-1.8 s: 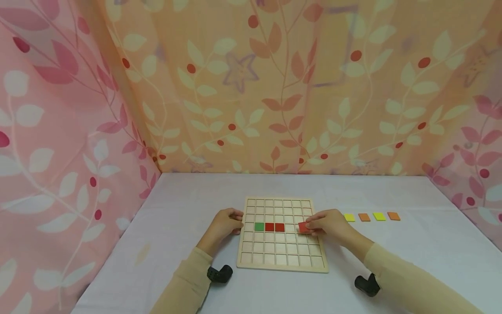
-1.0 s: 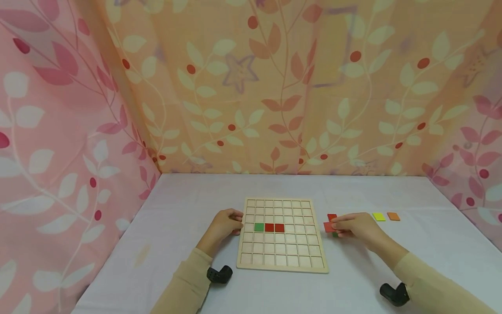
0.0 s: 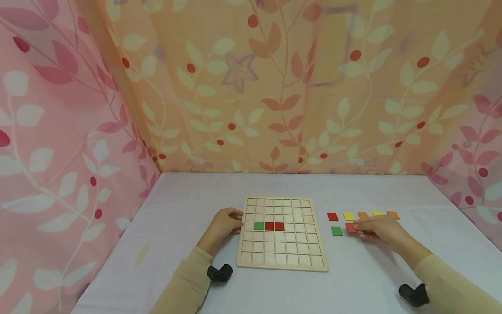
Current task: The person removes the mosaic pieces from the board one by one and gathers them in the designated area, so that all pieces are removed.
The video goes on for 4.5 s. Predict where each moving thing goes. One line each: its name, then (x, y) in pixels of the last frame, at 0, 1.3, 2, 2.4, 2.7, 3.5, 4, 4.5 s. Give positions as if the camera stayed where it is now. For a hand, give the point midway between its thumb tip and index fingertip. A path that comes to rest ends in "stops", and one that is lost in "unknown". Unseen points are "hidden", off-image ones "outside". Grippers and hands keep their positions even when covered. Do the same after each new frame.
right hand: (354, 226) (359, 229) (339, 226) (316, 225) (300, 226) (283, 227) stops

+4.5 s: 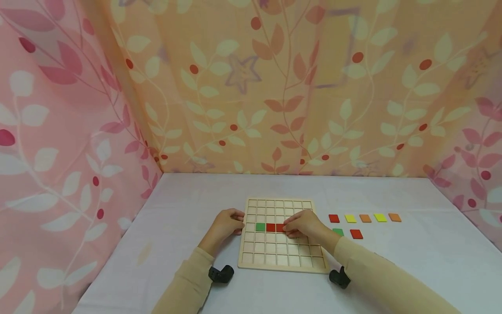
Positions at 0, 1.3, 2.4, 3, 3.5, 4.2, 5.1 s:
red square tile: (281, 228) (281, 227) (310, 226) (327, 224) (343, 224) (362, 224) (373, 231)
right hand: (282, 228) (281, 225) (311, 225) (329, 224) (344, 222) (365, 221) (375, 228)

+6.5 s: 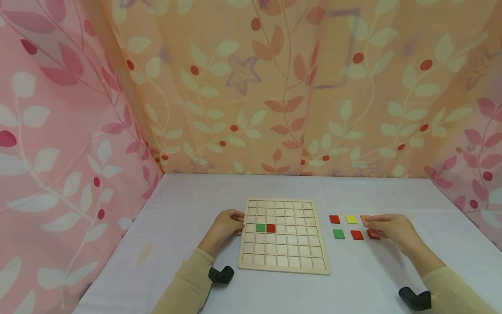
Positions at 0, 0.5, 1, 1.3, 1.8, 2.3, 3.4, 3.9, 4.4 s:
right hand: (366, 222) (328, 221) (294, 217) (282, 218) (276, 223) (274, 225) stops

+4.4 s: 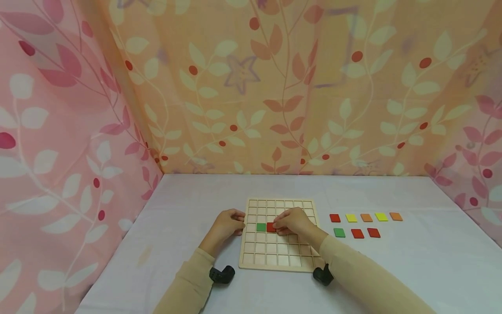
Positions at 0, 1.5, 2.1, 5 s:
red square tile: (271, 227) (322, 224) (344, 222) (389, 232)
right hand: (272, 226) (324, 221) (345, 220) unknown

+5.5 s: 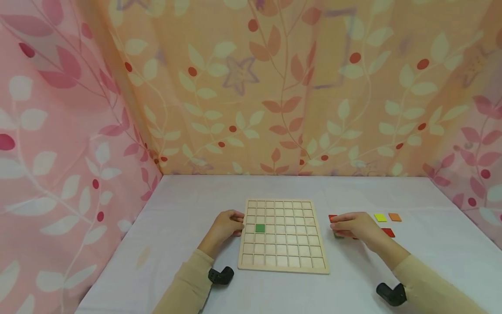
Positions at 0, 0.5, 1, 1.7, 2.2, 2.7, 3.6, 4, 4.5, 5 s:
green square tile: (260, 228) (260, 228) (260, 228) (260, 228) (260, 227) (260, 228) (260, 228) (270, 224) (294, 221) (314, 215)
right hand: (332, 222) (295, 224) (274, 228) (264, 228) (263, 228) (261, 226) (260, 225) (269, 221) (294, 216) (315, 213)

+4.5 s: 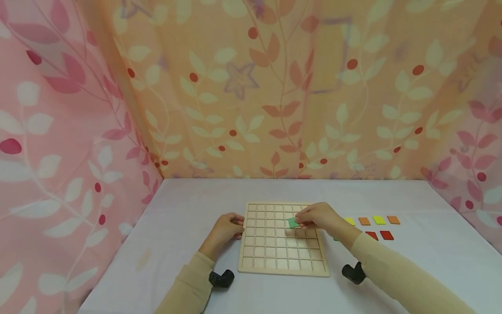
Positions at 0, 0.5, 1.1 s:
green square tile: (294, 223) (314, 217) (330, 219)
right hand: (294, 219) (315, 215) (331, 216)

